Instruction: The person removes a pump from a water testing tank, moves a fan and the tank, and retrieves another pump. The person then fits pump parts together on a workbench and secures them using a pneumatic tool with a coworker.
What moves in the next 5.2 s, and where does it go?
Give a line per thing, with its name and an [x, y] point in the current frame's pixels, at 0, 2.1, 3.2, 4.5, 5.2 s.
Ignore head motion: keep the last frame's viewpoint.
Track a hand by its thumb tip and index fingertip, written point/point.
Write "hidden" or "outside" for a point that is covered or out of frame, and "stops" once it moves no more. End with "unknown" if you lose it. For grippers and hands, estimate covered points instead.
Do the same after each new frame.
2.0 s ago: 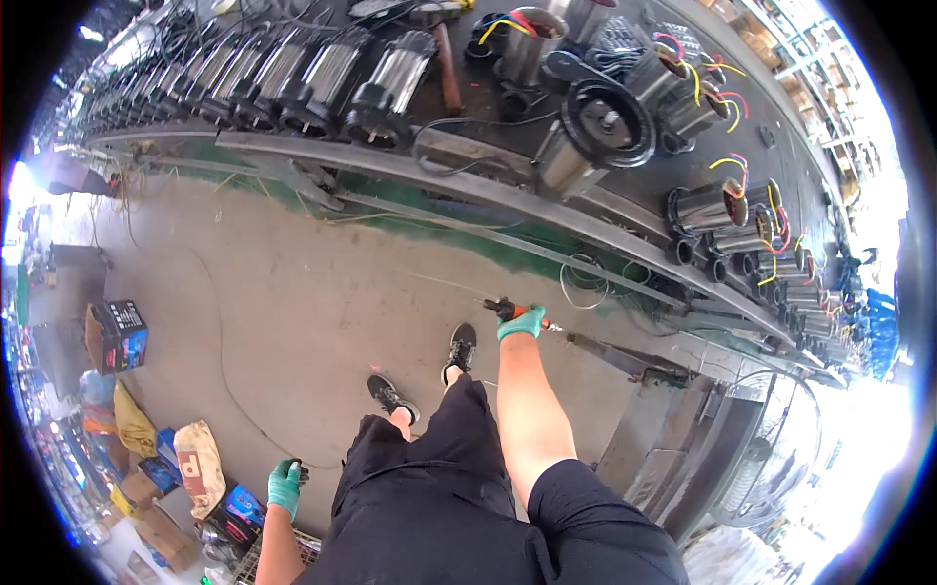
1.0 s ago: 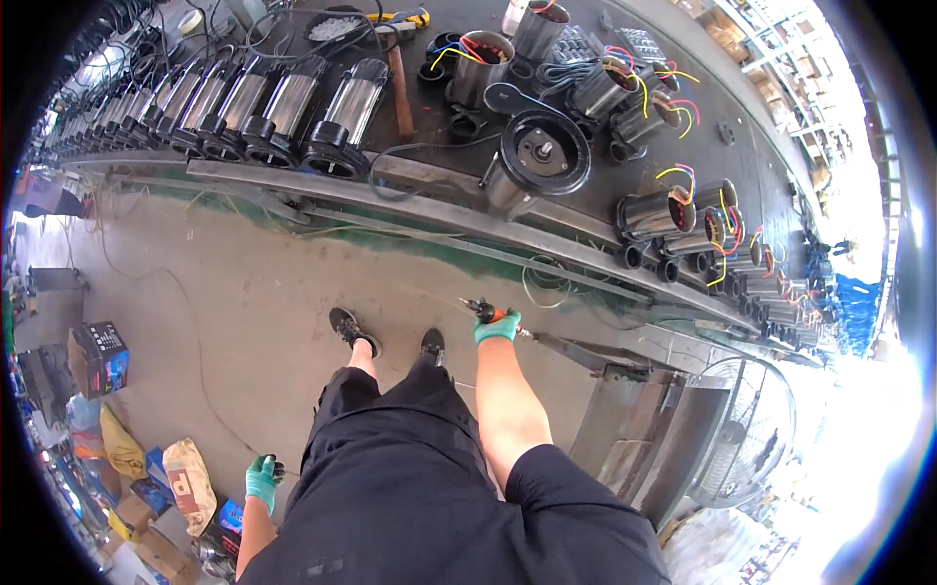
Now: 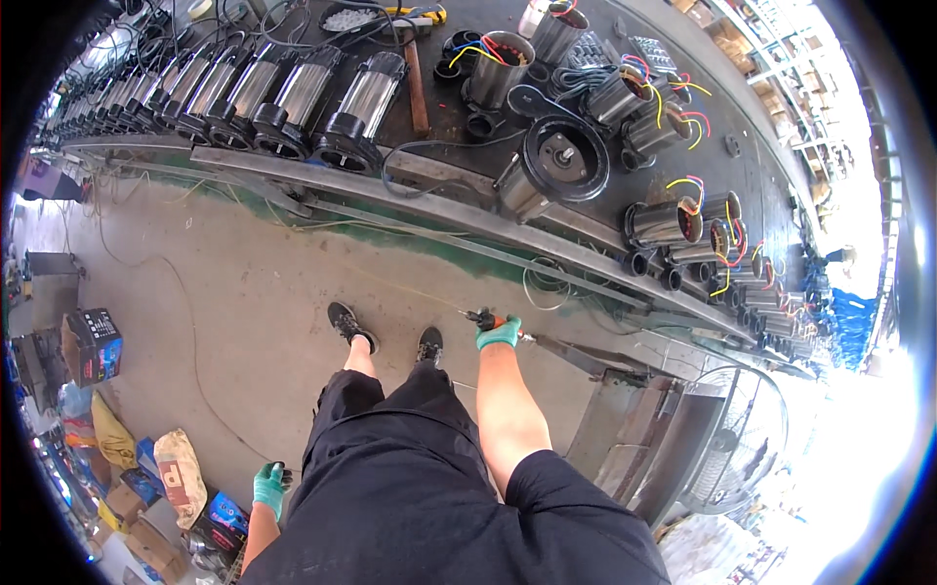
orange pneumatic screwdriver with air hose: [495, 322] [479, 324] [474, 310] [433, 322] [601, 155]
left hand: [279, 462]/[283, 463] [277, 455]/[273, 449] [279, 460]/[277, 452] [287, 387]/[292, 384] [514, 161]/[529, 102]
right hand: [512, 310]/[501, 311] [501, 313]/[495, 316] [507, 299]/[498, 302] [410, 308]/[409, 311] [563, 190]/[570, 139]

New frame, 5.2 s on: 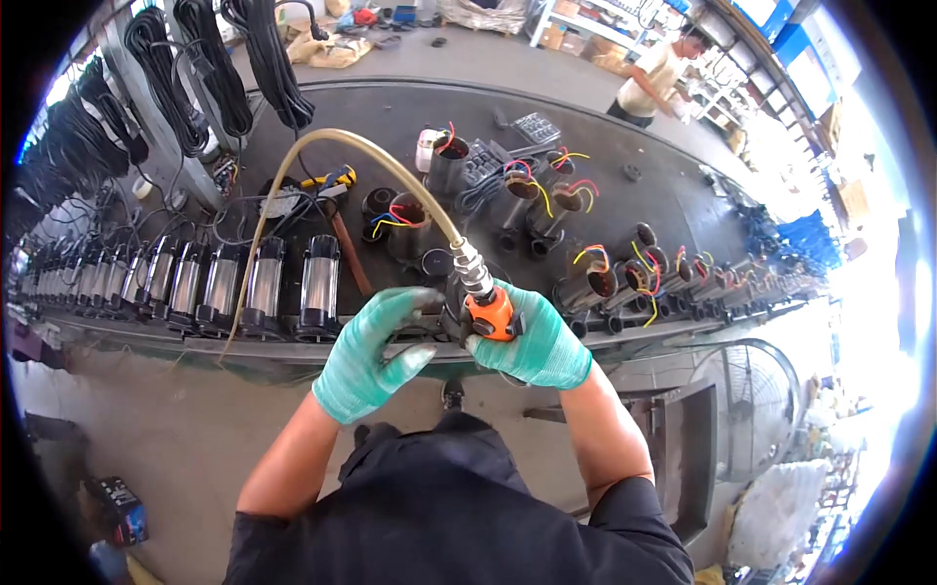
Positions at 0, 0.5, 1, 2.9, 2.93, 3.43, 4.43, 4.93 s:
orange pneumatic screwdriver with air hose: [488, 309] [529, 252] [504, 242] [496, 252] [495, 252] [490, 263] [484, 272] [518, 219]
steel pump with round black housing: [448, 304] [448, 304] [448, 304] [472, 318] [472, 318] [469, 321] [461, 325] [477, 302]
left hand: [431, 344]/[429, 296] [532, 274]/[531, 216] [513, 271]/[505, 207] [464, 338]/[471, 299] [464, 337]/[471, 299] [466, 338]/[473, 295] [469, 322]/[471, 280] [472, 321]/[471, 275]
right hand: [470, 345]/[465, 306] [515, 284]/[511, 223] [501, 268]/[499, 208] [463, 267]/[464, 247] [461, 269]/[463, 249] [458, 283]/[458, 257] [455, 303]/[453, 274] [486, 232]/[487, 211]

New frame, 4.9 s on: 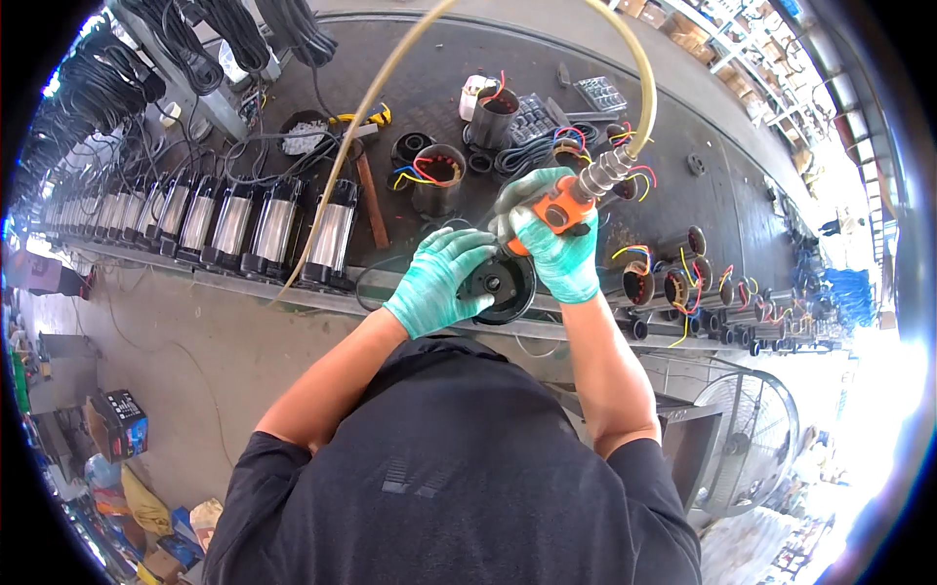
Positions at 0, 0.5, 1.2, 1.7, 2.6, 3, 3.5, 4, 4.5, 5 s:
orange pneumatic screwdriver with air hose: [556, 209] [553, 209] [526, 227] [530, 217] [579, 257] [564, 270] [586, 265] [582, 253] [579, 249] [574, 289]
left hand: [486, 302]/[495, 253] [487, 301]/[493, 250] [490, 301]/[490, 251] [491, 297]/[492, 249] [484, 297]/[495, 276] [486, 296]/[495, 269] [486, 299]/[497, 277] [482, 282]/[505, 283] [486, 282]/[505, 279] [487, 297]/[511, 287]
right hand: [514, 218]/[520, 192] [516, 209]/[525, 188] [486, 243]/[491, 214] [492, 234]/[495, 211] [535, 259]/[547, 234] [520, 282]/[528, 259] [539, 268]/[552, 239] [539, 253]/[551, 229] [537, 249]/[547, 223] [522, 290]/[537, 265]

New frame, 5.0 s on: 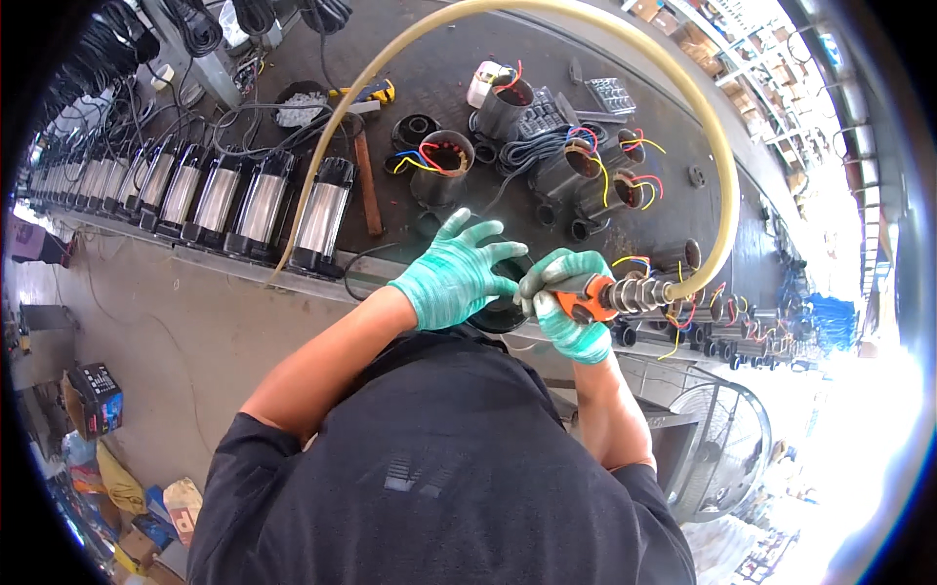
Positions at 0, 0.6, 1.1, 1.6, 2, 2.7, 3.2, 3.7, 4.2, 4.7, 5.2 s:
orange pneumatic screwdriver with air hose: [586, 300] [597, 306] [582, 310] [587, 305] [568, 276] [637, 234] [635, 246] [637, 266] [622, 275] [607, 287] [660, 267]
steel pump with round black housing: [498, 292] [502, 297] [501, 296] [497, 293] [494, 291] [497, 280] [488, 277] [525, 294] [526, 292] [524, 293] [505, 289]
left hand: [486, 294]/[511, 285] [493, 296]/[506, 292] [495, 294]/[513, 280] [491, 295]/[508, 281] [489, 314]/[504, 246] [489, 329]/[498, 252] [493, 325]/[479, 251] [527, 337]/[517, 271] [527, 344]/[516, 273] [526, 339]/[515, 268] [505, 336]/[496, 263]
right hand: [531, 295]/[551, 271] [539, 297]/[562, 274] [530, 306]/[547, 278] [536, 302]/[550, 278] [521, 290]/[535, 258] [621, 232]/[632, 207] [614, 238]/[631, 214] [611, 256]/[628, 236] [588, 268]/[609, 245] [564, 286]/[589, 267] [642, 266]/[653, 236]

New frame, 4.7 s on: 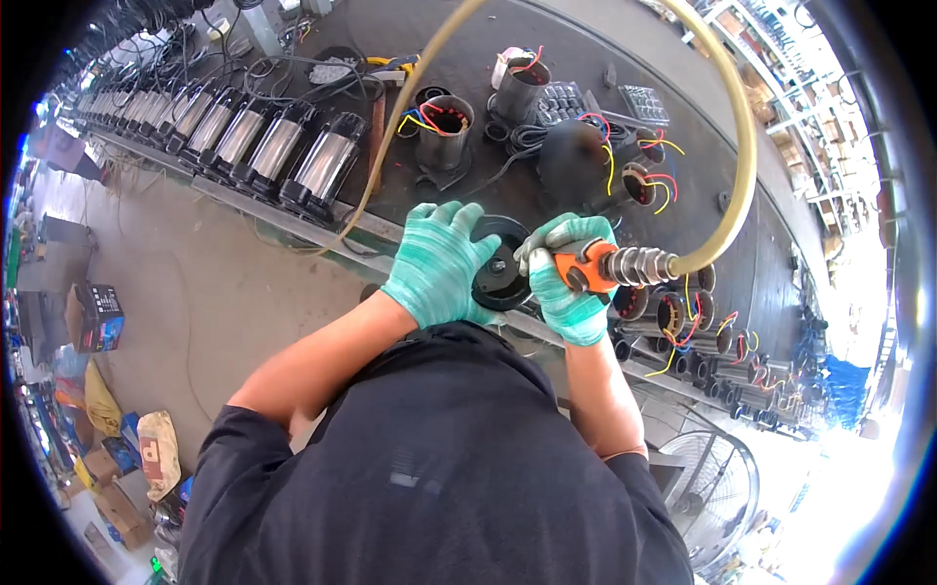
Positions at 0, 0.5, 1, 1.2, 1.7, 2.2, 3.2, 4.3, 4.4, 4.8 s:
orange pneumatic screwdriver with air hose: [583, 266] [644, 247] [605, 272] [589, 279] [607, 266] [546, 177] [505, 188] stops
steel pump with round black housing: [496, 265] [477, 257] [479, 258] [477, 261] [478, 259] [477, 258] [464, 254] [473, 263] [482, 268] [481, 268]
left hand: [491, 316]/[492, 237] [469, 308]/[471, 228] [461, 311]/[464, 226] [463, 315]/[472, 232] [459, 312]/[471, 231] [460, 317]/[466, 218] [436, 303]/[453, 210] [396, 224]/[391, 212] [389, 222]/[387, 212] [383, 220]/[387, 203]
right hand: [529, 252]/[557, 231] [614, 232]/[633, 201] [576, 255]/[598, 225] [545, 267]/[571, 237] [589, 255]/[608, 224] [531, 191]/[536, 171] [519, 208]/[524, 196] [505, 252]/[507, 226] [513, 257]/[516, 232] [512, 254]/[513, 230]

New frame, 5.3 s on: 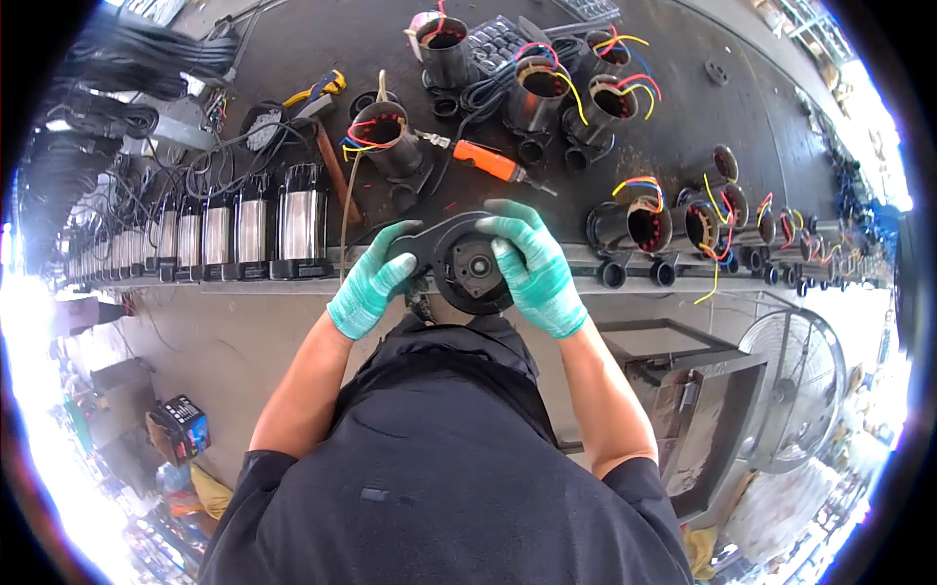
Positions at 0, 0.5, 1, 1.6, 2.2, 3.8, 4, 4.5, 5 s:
steel pump with round black housing: [468, 263] [475, 268] [486, 275] [438, 269] [428, 275] [482, 246] [450, 253] [440, 238] [428, 256]
left hand: [419, 258]/[420, 225] [431, 236]/[427, 232] [462, 246]/[455, 235] [407, 231]/[410, 227] [403, 239]/[407, 231] [471, 200]/[459, 205] [485, 163]/[464, 172] [448, 165]/[436, 171] [364, 251]/[360, 239]
right hand: [500, 242]/[486, 226] [510, 246]/[504, 239] [525, 260]/[519, 251] [448, 282]/[448, 256] [447, 294]/[442, 278] [452, 285]/[449, 261] [461, 254]/[434, 246] [421, 262]/[415, 249] [461, 282]/[450, 254]

